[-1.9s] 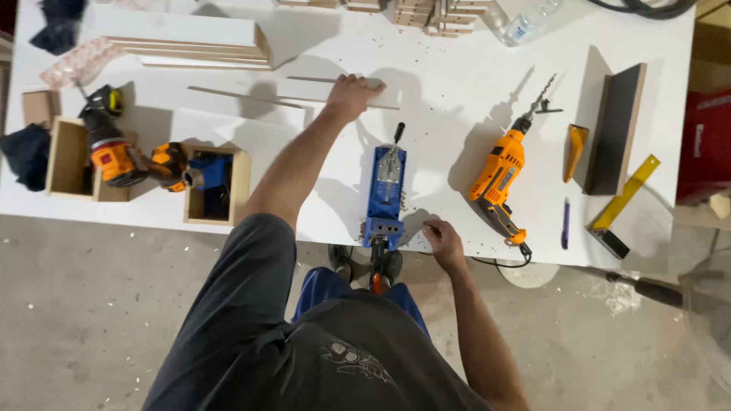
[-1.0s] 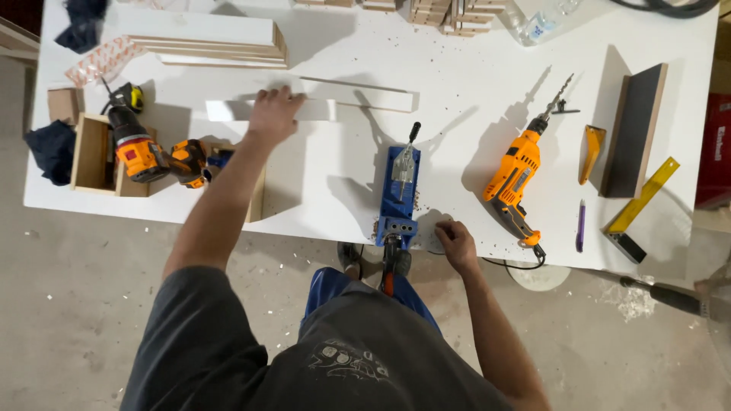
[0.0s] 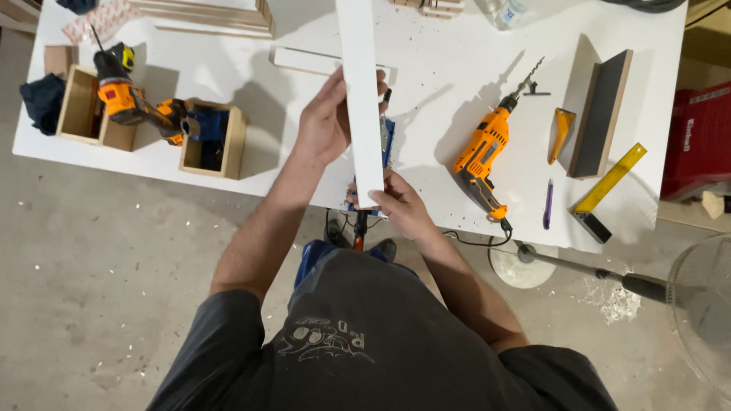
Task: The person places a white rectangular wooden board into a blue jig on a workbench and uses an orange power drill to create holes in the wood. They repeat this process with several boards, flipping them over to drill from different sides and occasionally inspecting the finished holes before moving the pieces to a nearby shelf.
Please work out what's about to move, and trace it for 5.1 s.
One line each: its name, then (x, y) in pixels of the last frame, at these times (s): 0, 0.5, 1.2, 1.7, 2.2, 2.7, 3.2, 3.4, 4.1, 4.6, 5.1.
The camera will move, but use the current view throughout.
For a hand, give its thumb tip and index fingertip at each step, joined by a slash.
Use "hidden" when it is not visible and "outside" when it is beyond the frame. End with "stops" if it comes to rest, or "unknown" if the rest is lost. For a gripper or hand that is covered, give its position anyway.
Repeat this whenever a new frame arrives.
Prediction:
white rectangular wooden board: (361, 91) (367, 103) (356, 98) (356, 111) (357, 116) (351, 114) (345, 114) (347, 112) (378, 117) stops
left hand: (347, 84)/(365, 66) (348, 77)/(367, 58) (331, 60)/(367, 84) (330, 65)/(398, 75) (324, 72)/(408, 73) (329, 68)/(400, 70) (322, 64)/(388, 56) (324, 64)/(390, 58) (370, 71)/(401, 78) (372, 77)/(384, 74) (361, 75)/(380, 64)
right hand: (373, 193)/(364, 176) (382, 208)/(374, 187) (390, 210)/(385, 174) (359, 214)/(365, 199) (359, 217)/(364, 197) (385, 201)/(360, 198) (391, 197)/(357, 197) (390, 197)/(356, 201) (388, 204)/(381, 203) (390, 196)/(380, 180) (414, 192)/(376, 180)

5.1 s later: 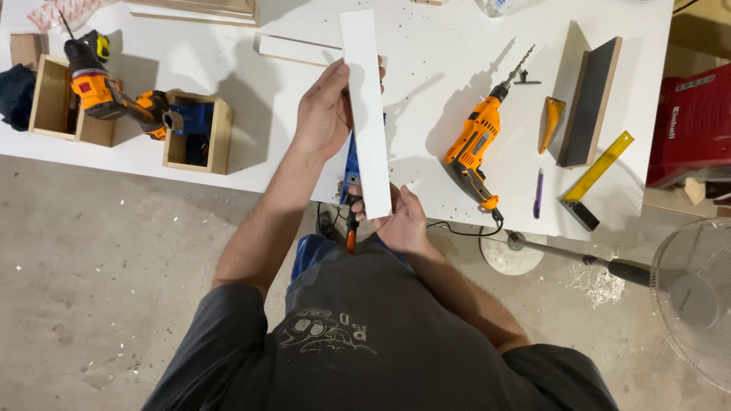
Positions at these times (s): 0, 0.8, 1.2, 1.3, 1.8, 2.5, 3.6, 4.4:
white rectangular wooden board: (368, 114) (378, 112) (375, 110) (362, 106) (373, 102) (378, 102) (359, 114) (365, 109)
left hand: (346, 69)/(365, 57) (362, 108)/(369, 87) (370, 128)/(365, 98) (355, 118)/(352, 98) (309, 100)/(305, 90) (318, 106)/(310, 93) (333, 127)/(343, 141) (335, 113)/(350, 126)
right hand: (402, 188)/(364, 176) (407, 185)/(372, 179) (398, 184)/(376, 175) (390, 186)/(394, 171) (446, 135)/(453, 124) (451, 134)/(457, 122) (435, 124)/(443, 120) (438, 129)/(446, 120)

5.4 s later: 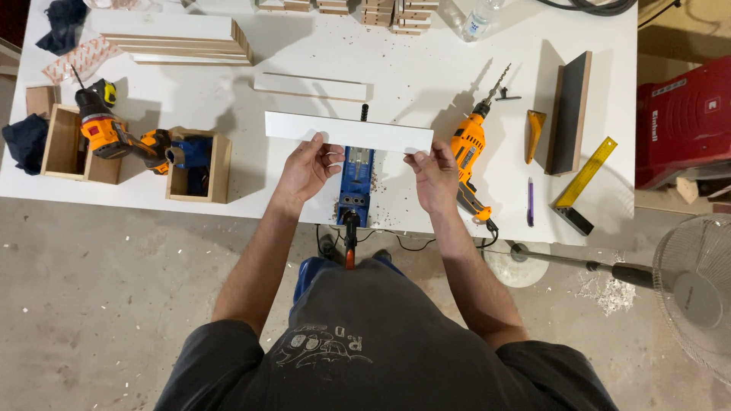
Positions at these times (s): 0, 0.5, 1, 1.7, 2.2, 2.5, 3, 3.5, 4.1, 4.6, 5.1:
white rectangular wooden board: (348, 132) (348, 132) (396, 145) (402, 151) (385, 129) (364, 149) (345, 180) stops
black-handled clamp lever of the blue jig: (364, 112) (364, 112) (364, 112) (364, 112) (364, 112) (364, 112) (364, 112) (364, 112) (364, 112) (364, 112) (353, 145)
left hand: (318, 134)/(330, 147) (338, 150)/(339, 123) (386, 183)/(372, 150) (309, 157)/(316, 158) (349, 176)/(349, 169) (338, 185)/(345, 176) (342, 213)/(343, 183) stops
right hand: (418, 156)/(428, 146) (428, 144)/(428, 150) (384, 172)/(385, 164) (428, 146)/(424, 147) (376, 158)/(386, 152) (367, 171)/(377, 179) (352, 189)/(350, 177) (349, 208)/(360, 191) (348, 207)/(359, 191) (364, 132)/(365, 131) (335, 140)/(344, 161)

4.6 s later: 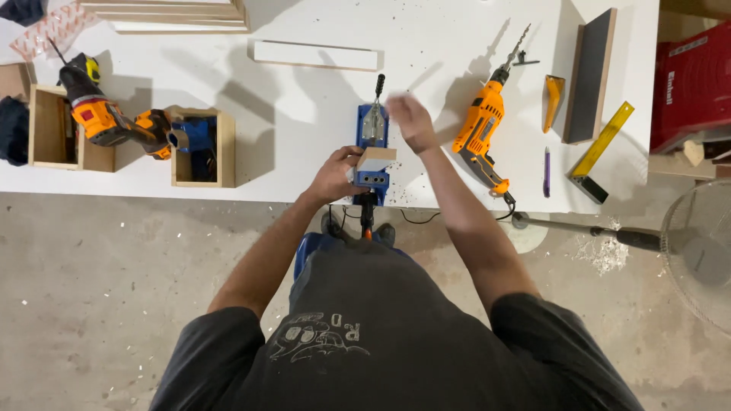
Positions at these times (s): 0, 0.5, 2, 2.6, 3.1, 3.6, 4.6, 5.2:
white rectangular wooden board: (375, 160) (376, 161) (375, 162) (375, 162) (375, 162) (375, 162) (391, 163) (394, 166)
orange corded power drill: (480, 121) (480, 121) (484, 255) (438, 332) (422, 297) (420, 276) (403, 240) (406, 236)
black-handled clamp lever of the blue jig: (379, 85) (369, 119) (379, 129) stops
left hand: (369, 191)/(366, 164) (366, 192)/(366, 162) (475, 245)/(472, 229) (412, 297)/(426, 306) (392, 255)/(412, 275) (385, 230)/(412, 250) (372, 194)/(374, 167) (375, 194)/(375, 166)
right hand: (387, 105)/(387, 103) (353, 114)/(361, 137) (477, 257)/(481, 246) (436, 407)/(448, 407) (426, 370)/(439, 381) (426, 347)/(443, 363) (415, 303)/(435, 325) (415, 294)/(442, 300)

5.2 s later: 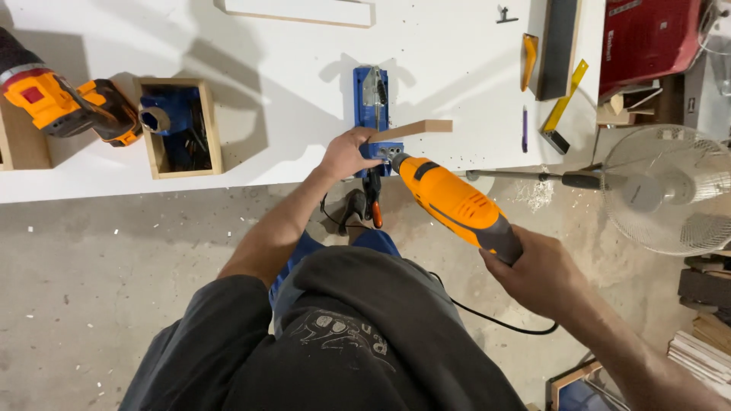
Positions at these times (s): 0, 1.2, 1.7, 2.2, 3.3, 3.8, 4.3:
white rectangular wooden board: (408, 131) (409, 128) (404, 133) (404, 133) (395, 132) (400, 130) (365, 117)
orange corded power drill: (451, 203) (489, 218) (497, 232) (492, 139) (472, 82) (470, 93) (470, 93)
black-handled clamp lever of the blue jig: (380, 91) (380, 91) (380, 91) (380, 91) (380, 91) (377, 90) (390, 71)
left hand: (382, 161)/(379, 132) (382, 165)/(378, 136) (513, 204)/(512, 211) (540, 167)/(495, 123) (404, 145)/(394, 127) (406, 142)/(397, 127) (374, 139)/(363, 136)
right hand: (480, 259)/(501, 260) (538, 285)/(544, 267) (497, 285)/(508, 286) (478, 160)/(502, 140) (465, 104)/(498, 87) (366, 100)/(375, 87) (414, 65)/(416, 48)

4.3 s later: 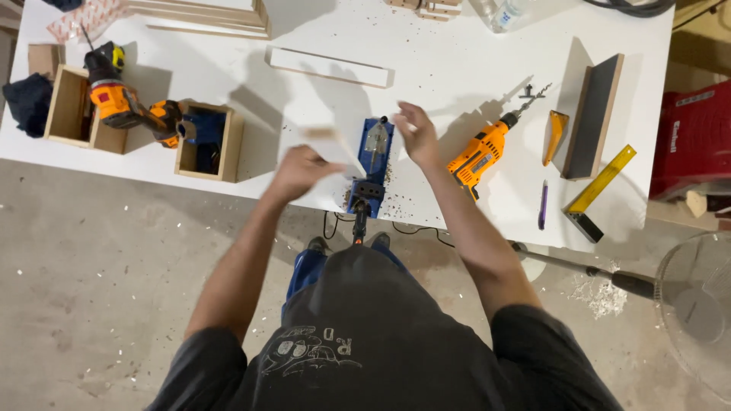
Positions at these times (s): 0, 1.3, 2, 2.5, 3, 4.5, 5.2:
white rectangular wooden board: (335, 151) (278, 235) (283, 210) (280, 202) (275, 200) (371, 171) (369, 170)
black-handled clamp lever of the blue jig: (384, 121) (384, 121) (391, 100) (385, 105) stops
left hand: (336, 170)/(332, 167) (281, 275)/(280, 242) (301, 229)/(286, 224) (299, 218)/(283, 219) (299, 216)/(282, 218) (354, 182)/(360, 172) (354, 203)/(356, 178)
right hand: (393, 116)/(400, 103) (258, 258)/(264, 233) (380, 96)/(382, 101) (351, 164)/(372, 159) (337, 166)/(346, 170) (365, 182)/(375, 182) (356, 200)/(368, 187)

